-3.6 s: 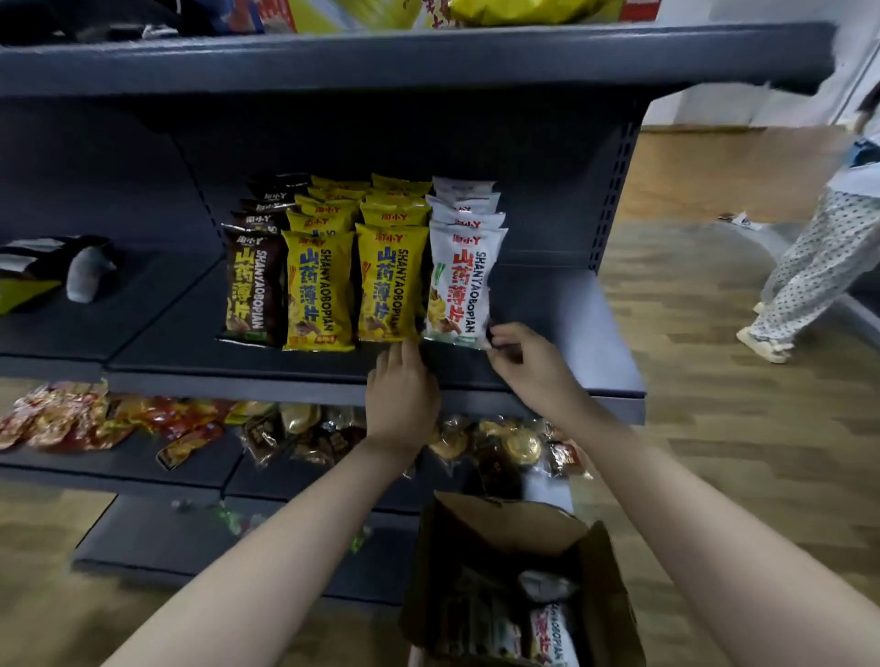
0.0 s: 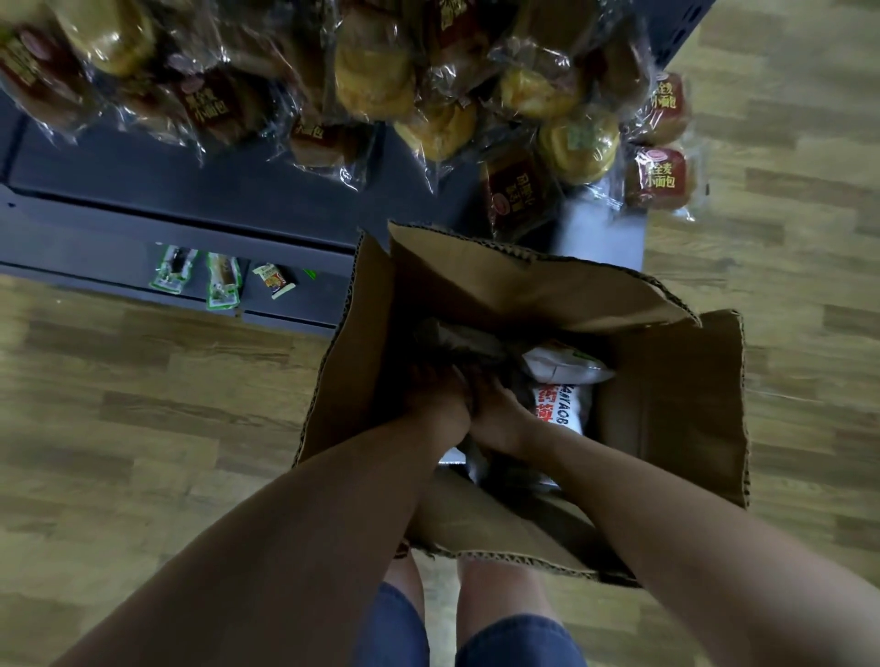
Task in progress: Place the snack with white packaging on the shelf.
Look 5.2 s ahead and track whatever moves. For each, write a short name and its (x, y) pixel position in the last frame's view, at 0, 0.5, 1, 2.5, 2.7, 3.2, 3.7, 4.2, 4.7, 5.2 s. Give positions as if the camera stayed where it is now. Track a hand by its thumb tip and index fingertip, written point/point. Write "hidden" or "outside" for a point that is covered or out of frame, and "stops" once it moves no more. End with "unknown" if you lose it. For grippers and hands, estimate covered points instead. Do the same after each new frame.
white yam chip bag: (451, 437) (443, 436) (433, 434) (470, 248) hidden hidden hidden hidden hidden hidden
white yam chip bag: hidden (479, 401) (485, 399) (821, 433) hidden hidden hidden hidden hidden hidden
right hand: (456, 413)/(456, 362) (466, 365)/(468, 378) (486, 334)/(475, 338) outside unknown

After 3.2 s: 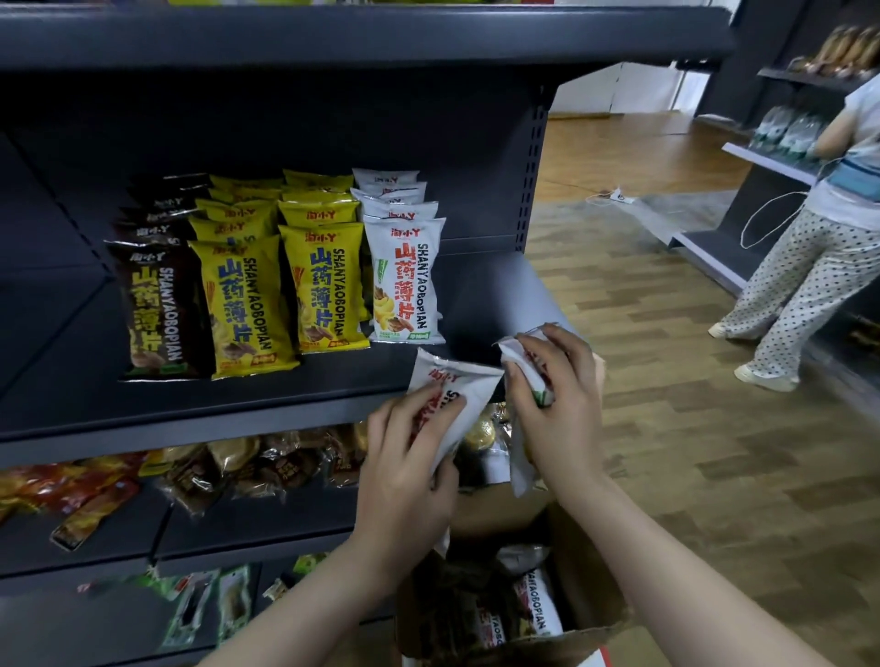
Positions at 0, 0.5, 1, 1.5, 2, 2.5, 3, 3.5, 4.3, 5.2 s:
white yam chip bag: (447, 417) (493, 293) (473, 221) (445, 208) (451, 208) (444, 199) (453, 175) stops
white yam chip bag: (524, 402) (558, 314) (519, 257) (501, 254) (496, 254) (455, 224) (461, 243) (457, 228) stops
left hand: (437, 451)/(455, 394) (495, 335)/(517, 275) (484, 234)/(486, 191) (467, 232)/(454, 188) (470, 219)/(447, 205) (462, 245)/(443, 231) (467, 219)/(442, 215) (460, 208)/(439, 212) (462, 216)/(446, 228) (497, 275)/(491, 255)
right hand: (512, 366)/(516, 344) (561, 263)/(560, 249) (522, 210)/(524, 186) (502, 212)/(508, 194) (497, 209)/(501, 193) (453, 203)/(465, 191) (466, 234)/(460, 234) (472, 214)/(463, 227) (449, 251)/(452, 242) (502, 280)/(499, 283)

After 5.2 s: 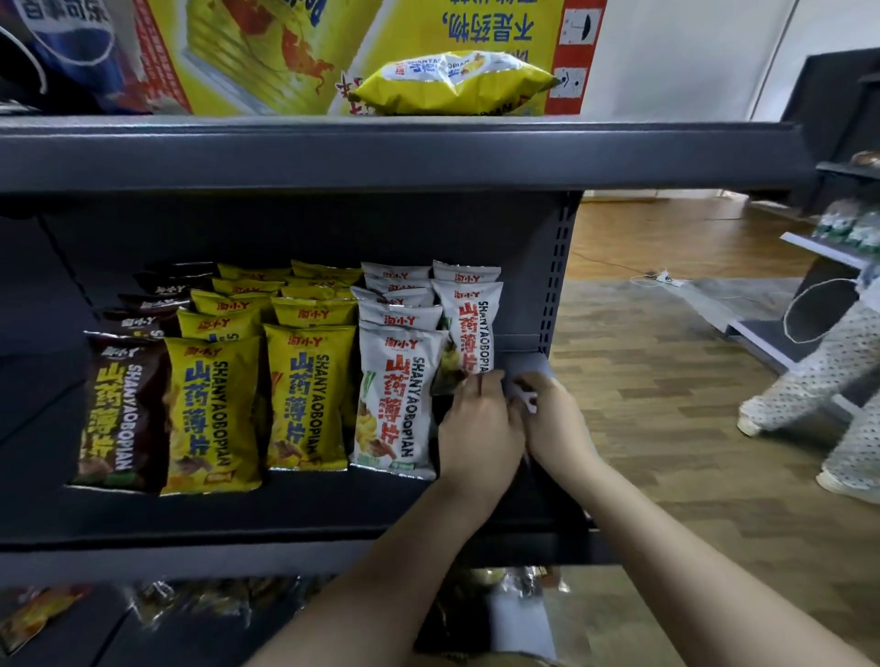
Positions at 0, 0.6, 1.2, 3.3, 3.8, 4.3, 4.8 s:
left hand: (505, 399)/(501, 372) (455, 512)/(478, 475) outside outside unknown
right hand: (514, 399)/(511, 400) (525, 477)/(519, 453) outside outside unknown

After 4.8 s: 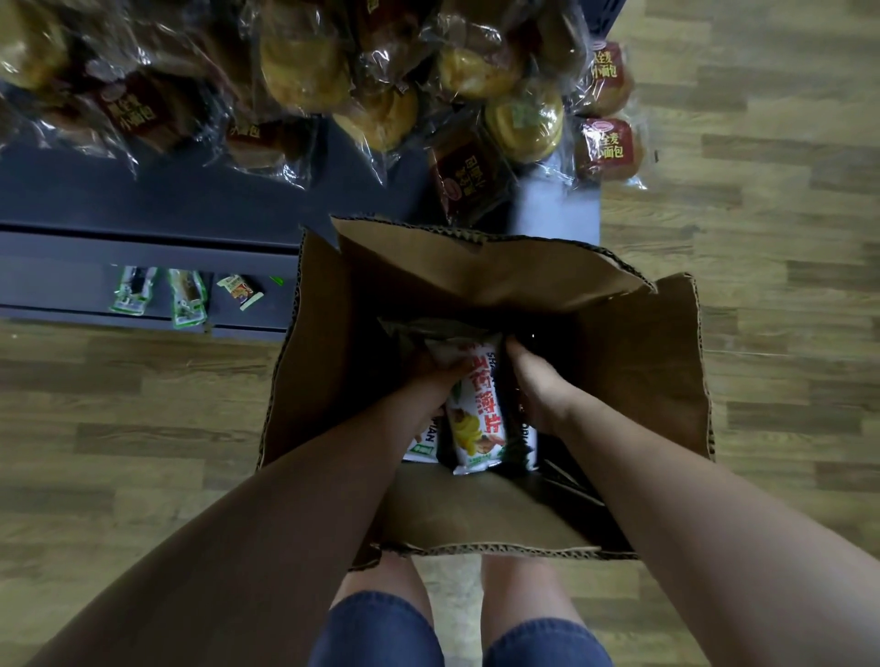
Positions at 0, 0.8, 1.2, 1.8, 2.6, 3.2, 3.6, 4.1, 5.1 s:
white yam chip bag: (426, 406) (429, 392) (418, 392) (420, 393) (452, 436) (477, 511) (495, 620) hidden hidden
white yam chip bag: (476, 406) (496, 405) (488, 404) (478, 405) (525, 433) (577, 453) (636, 425) hidden hidden
left hand: (475, 358)/(451, 349) (452, 383)/(443, 345) (441, 385)/(435, 350) (440, 379)/(436, 345) (464, 394)/(463, 340) (478, 394)/(506, 286) (488, 388)/(564, 192) unknown
right hand: (486, 342)/(473, 364) (472, 387)/(483, 356) (456, 380)/(474, 355) (464, 372)/(466, 362) (511, 380)/(508, 344) (571, 378)/(580, 297) (658, 327)/(683, 208) unknown

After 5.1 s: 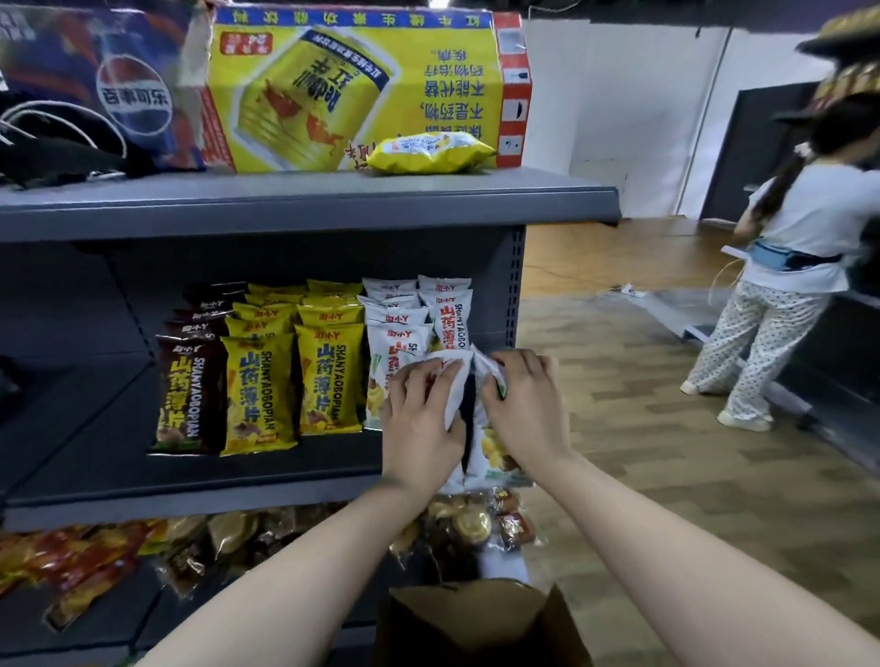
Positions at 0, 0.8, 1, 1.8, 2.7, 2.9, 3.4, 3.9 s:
white yam chip bag: (437, 406) (471, 350) (463, 343) (456, 333) (455, 308) stops
white yam chip bag: (492, 424) (520, 370) (513, 357) (502, 347) (478, 350) (477, 351) (476, 353) (464, 342)
left hand: (451, 412)/(454, 366) (481, 357)/(483, 319) (473, 350)/(470, 315) (475, 339)/(467, 313) (452, 327)/(444, 310) (453, 325)/(445, 314) (448, 339)/(444, 335) (465, 329)/(454, 326)
right hand: (490, 377)/(497, 361) (516, 338)/(516, 322) (509, 328)/(510, 313) (498, 323)/(498, 307) (470, 322)/(467, 308) unknown

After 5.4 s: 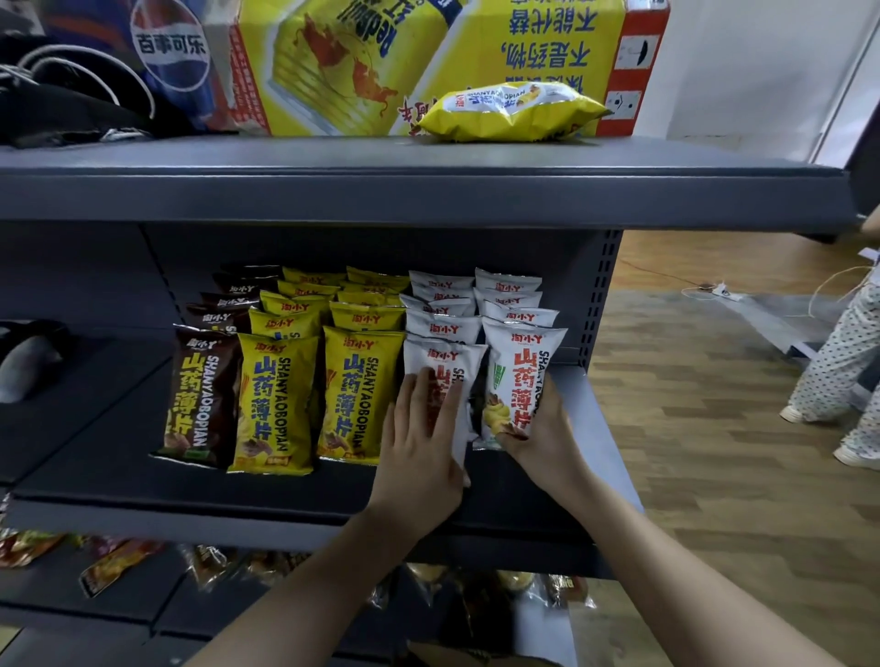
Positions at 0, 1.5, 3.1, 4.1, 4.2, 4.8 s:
white yam chip bag: (516, 382) (514, 408) hidden hidden hidden hidden
left hand: (448, 459)/(455, 376) (506, 611)/(525, 573) outside unknown
right hand: (493, 431)/(521, 375) (574, 599)/(545, 581) outside unknown

